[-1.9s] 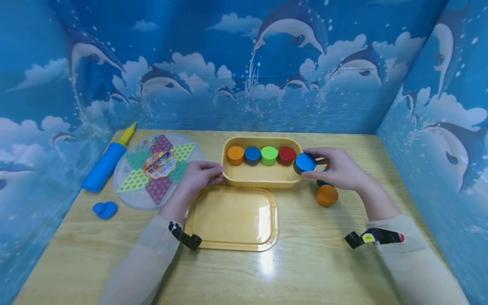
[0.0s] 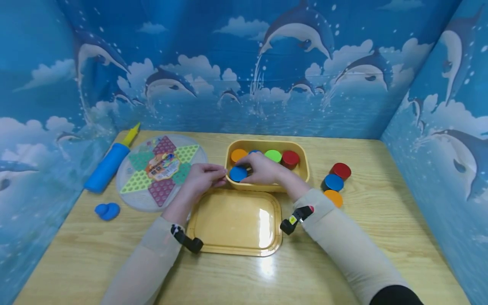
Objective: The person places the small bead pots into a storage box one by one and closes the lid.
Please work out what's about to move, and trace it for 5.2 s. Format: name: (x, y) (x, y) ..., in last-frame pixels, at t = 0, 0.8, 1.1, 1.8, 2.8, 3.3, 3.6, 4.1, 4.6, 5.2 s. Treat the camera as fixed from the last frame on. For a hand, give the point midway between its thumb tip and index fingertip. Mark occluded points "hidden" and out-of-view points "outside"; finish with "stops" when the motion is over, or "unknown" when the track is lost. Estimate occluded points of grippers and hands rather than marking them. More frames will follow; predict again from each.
bead pot with orange lid: (333, 199) (333, 199) (333, 199) (333, 199) (333, 199) (334, 200) (334, 200) (332, 203) (327, 191) (308, 178)
right hand: (235, 175) (246, 169) (261, 166) (305, 162) (339, 189) (333, 197) (331, 199) (329, 202) (323, 191) (305, 178)

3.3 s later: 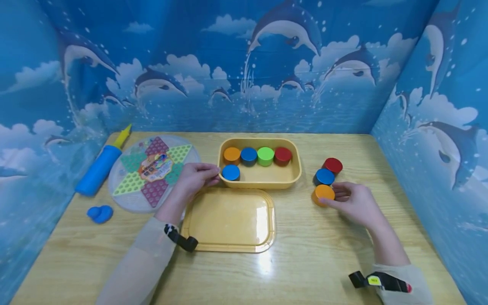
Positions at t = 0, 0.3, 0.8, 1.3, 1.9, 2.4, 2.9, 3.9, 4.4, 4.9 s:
bead pot with orange lid: (323, 195) (324, 194) (322, 197) (317, 186) (298, 173) (283, 166) (263, 165) (248, 173) stops
right hand: (325, 192) (322, 194) (320, 197) (314, 186) (297, 174) (281, 167) (261, 166) (246, 171) (261, 163) (296, 153)

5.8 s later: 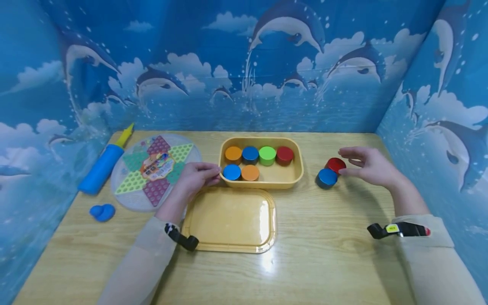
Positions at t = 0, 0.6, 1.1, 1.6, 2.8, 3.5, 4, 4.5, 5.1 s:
bead pot with red lid: (335, 166) (336, 166) (341, 157) (324, 152) (276, 166) (267, 173) stops
right hand: (339, 161) (335, 167) (339, 156) (324, 150) (275, 166) (267, 173) (272, 168) (299, 161) (322, 176)

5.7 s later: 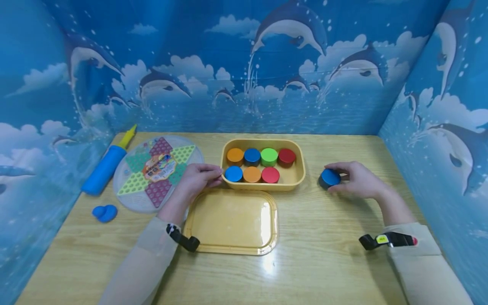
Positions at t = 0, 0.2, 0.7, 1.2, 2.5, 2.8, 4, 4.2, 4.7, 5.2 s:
bead pot with blue lid: (329, 178) (330, 175) (327, 169) (317, 162) (287, 169) (287, 171) (288, 176) stops
left hand: (220, 170) (221, 170) (221, 170) (221, 170) (220, 170) (220, 170) (218, 169) (212, 167) (189, 185) (181, 205)
right hand: (327, 178) (326, 175) (324, 169) (314, 162) (284, 172) (284, 173) (283, 169) (286, 167) (303, 172) (292, 200)

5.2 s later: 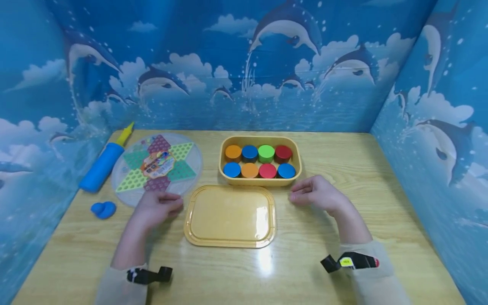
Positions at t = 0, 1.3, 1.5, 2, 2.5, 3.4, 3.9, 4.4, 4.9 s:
yellow storage box lid: (230, 216) (233, 216) (233, 217) (233, 208) (245, 172) (254, 139) (255, 138) (257, 137) (260, 143)
left hand: (180, 201) (189, 201) (190, 201) (186, 190) (198, 157) (198, 129) (194, 144) (196, 145) (216, 144)
right hand: (289, 195) (274, 203) (274, 202) (278, 196) (292, 158) (308, 129) (308, 128) (312, 125) (306, 141)

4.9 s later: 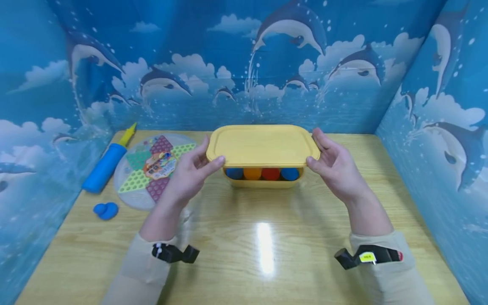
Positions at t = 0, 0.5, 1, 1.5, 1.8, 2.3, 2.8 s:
yellow storage box lid: (263, 146) (262, 152) (262, 157) (262, 148) (263, 148) (263, 154) (263, 157)
left hand: (218, 146) (222, 158) (225, 165) (226, 153) (229, 152) (231, 158) (232, 162)
right hand: (310, 143) (301, 158) (297, 164) (297, 155) (295, 152) (292, 159) (292, 163)

